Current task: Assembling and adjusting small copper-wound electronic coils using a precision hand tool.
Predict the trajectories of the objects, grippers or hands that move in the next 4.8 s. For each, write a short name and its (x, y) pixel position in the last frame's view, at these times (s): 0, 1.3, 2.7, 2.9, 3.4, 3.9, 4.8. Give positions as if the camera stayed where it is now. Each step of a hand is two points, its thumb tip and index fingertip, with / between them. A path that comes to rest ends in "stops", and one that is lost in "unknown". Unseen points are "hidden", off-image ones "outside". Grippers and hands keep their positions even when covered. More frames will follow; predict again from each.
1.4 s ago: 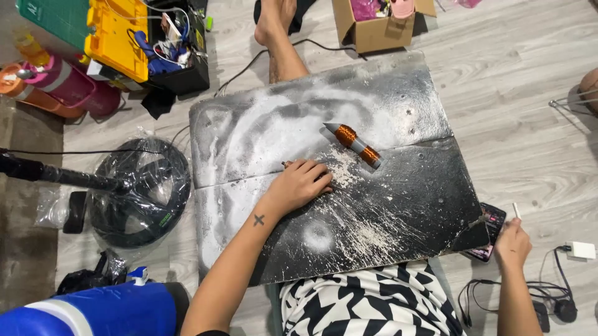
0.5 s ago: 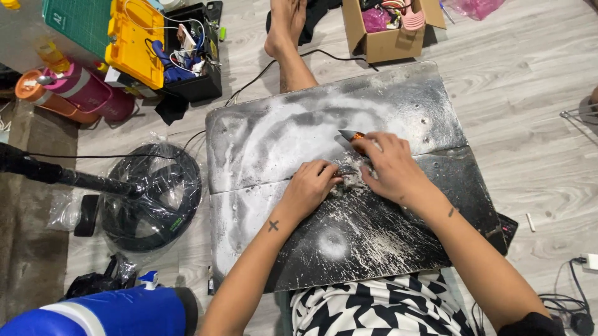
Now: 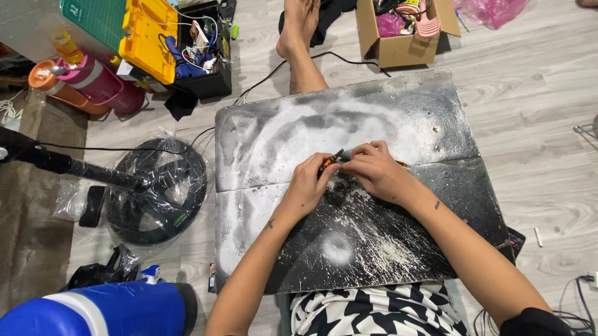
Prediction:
gray tube wound with copper wire: (372, 163) (424, 133) (424, 121) stops
small screwdriver wound with copper wire: (328, 161) (157, 156) (324, 158) (326, 164) (328, 170) (339, 189) (334, 182)
left hand: (337, 164)/(336, 162) (163, 146)/(174, 151) (334, 161)/(332, 165) (331, 184)/(334, 169) (327, 185)/(329, 167) (330, 203)/(335, 187) (329, 194)/(328, 178)
right hand: (349, 171)/(344, 171) (418, 141)/(427, 119) (338, 169)/(337, 162) (339, 169)/(337, 168) (342, 171)/(339, 168) (351, 167)/(350, 165) (346, 170)/(342, 168)

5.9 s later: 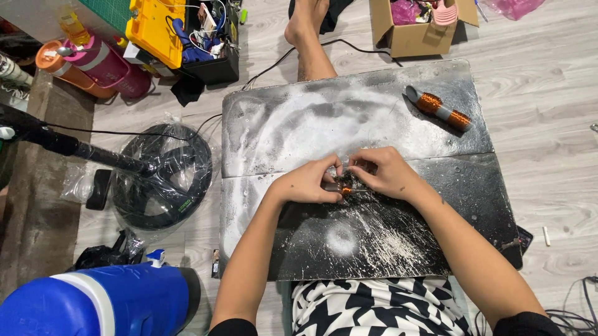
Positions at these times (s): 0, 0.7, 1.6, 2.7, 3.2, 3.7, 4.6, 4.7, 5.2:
small screwdriver wound with copper wire: (344, 189) (337, 150) (336, 149) (338, 151) (340, 149) (338, 152) (333, 144) (335, 143) (340, 146)
left hand: (338, 199)/(339, 176) (343, 158)/(341, 152) (346, 151)/(342, 150) (341, 152)/(343, 155) (342, 153)/(345, 157) (342, 153)/(345, 156) (335, 147)/(338, 151) (338, 147)/(338, 150) (342, 150)/(345, 156)
right hand: (353, 166)/(350, 166) (351, 165)/(352, 164) (351, 161)/(348, 157) (347, 170)/(343, 161) (352, 164)/(349, 156) (355, 165)/(352, 154) (349, 164)/(340, 147) (350, 167)/(338, 150) (351, 162)/(342, 143)

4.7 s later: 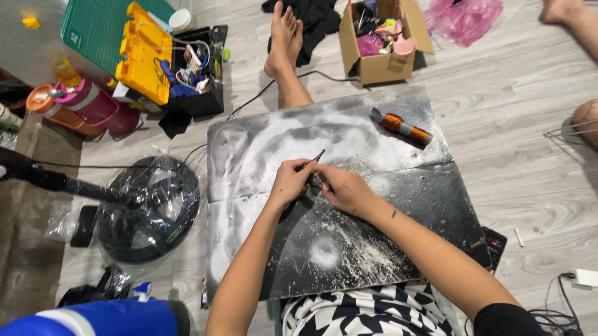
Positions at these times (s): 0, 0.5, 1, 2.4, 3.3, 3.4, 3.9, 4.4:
small screwdriver wound with copper wire: (312, 161) (316, 164) (313, 164) (313, 172) (320, 190) (327, 204) (310, 177) (310, 173)
left hand: (315, 164)/(316, 168) (318, 167)/(321, 173) (315, 168)/(320, 173) (317, 173)/(318, 178) (312, 196)/(316, 201) (316, 212)/(321, 213) (304, 184)/(309, 191) (307, 181)/(306, 192)
right hand: (326, 182)/(314, 167) (327, 178)/(318, 161) (330, 180)/(314, 160) (327, 175)/(324, 174) (329, 184)/(325, 181) (329, 180)/(327, 179) (327, 190)/(320, 190) (326, 194)/(324, 195)

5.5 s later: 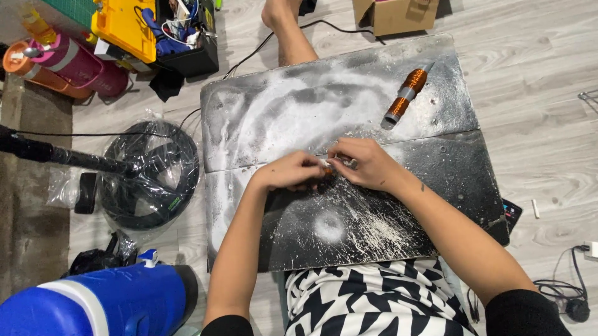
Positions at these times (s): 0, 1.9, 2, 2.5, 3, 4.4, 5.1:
small screwdriver wound with copper wire: (324, 170) (321, 147) (321, 148) (325, 145) (318, 148) (325, 154) (332, 160)
left hand: (320, 174)/(322, 180) (327, 151)/(322, 163) (327, 153)/(323, 164) (328, 148)/(328, 157) (317, 154)/(317, 157) (329, 166)/(320, 167) (332, 172)/(328, 171)

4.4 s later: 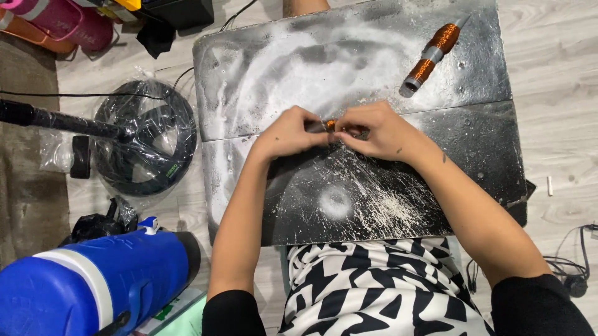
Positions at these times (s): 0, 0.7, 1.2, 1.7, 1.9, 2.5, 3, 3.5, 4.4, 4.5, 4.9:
small screwdriver wound with copper wire: (328, 125) (335, 132) (335, 149) (319, 108) (313, 104) (243, 68) (245, 69) (224, 75) (234, 101) (262, 104) (320, 127)
left hand: (333, 139)/(322, 139) (335, 145)/(330, 144) (330, 163)/(329, 155) (321, 123)/(317, 126) (318, 111)/(317, 112) (252, 68)/(256, 74) (252, 71)/(257, 76) (232, 77)/(225, 75) (254, 108)/(247, 92) (281, 111)/(273, 99) (322, 137)/(318, 131)
right hand: (339, 132)/(336, 133) (342, 124)/(342, 123) (344, 122)/(339, 118) (343, 127)/(340, 127) (338, 128)/(330, 121) (438, 65)/(421, 51) (418, 80)/(420, 64) (447, 66)/(443, 35) (442, 49)/(444, 28) (393, 86)/(384, 68) (341, 140)/(337, 136)

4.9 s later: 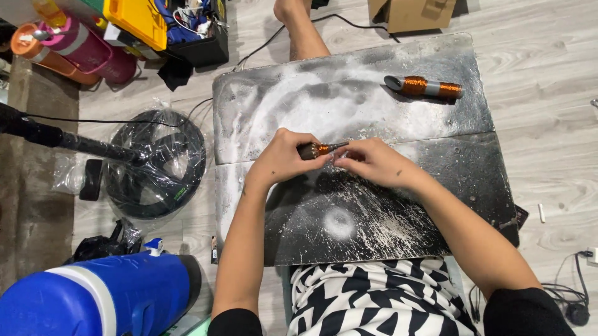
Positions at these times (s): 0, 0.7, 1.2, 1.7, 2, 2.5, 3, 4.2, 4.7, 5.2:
small screwdriver wound with copper wire: (321, 149) (322, 139) (340, 175) (326, 162) (327, 153) (321, 135) (303, 123) (179, 113) (144, 137) (306, 140)
left hand: (323, 157)/(319, 152) (323, 158)/(315, 154) (333, 188)/(329, 183) (328, 176)/(320, 172) (327, 169)/(321, 168) (324, 144)/(322, 142) (309, 131)/(306, 128) (187, 113)/(187, 117) (155, 135)/(152, 133) (306, 154)/(305, 142)
right hand: (339, 161)/(337, 157) (341, 163)/(340, 162) (350, 145)/(347, 142) (344, 152)/(339, 150) (340, 154)/(337, 155) (343, 152)/(341, 148) (417, 329)/(386, 329) (426, 95)/(420, 69) (429, 96)/(434, 66) (330, 149)/(322, 138)

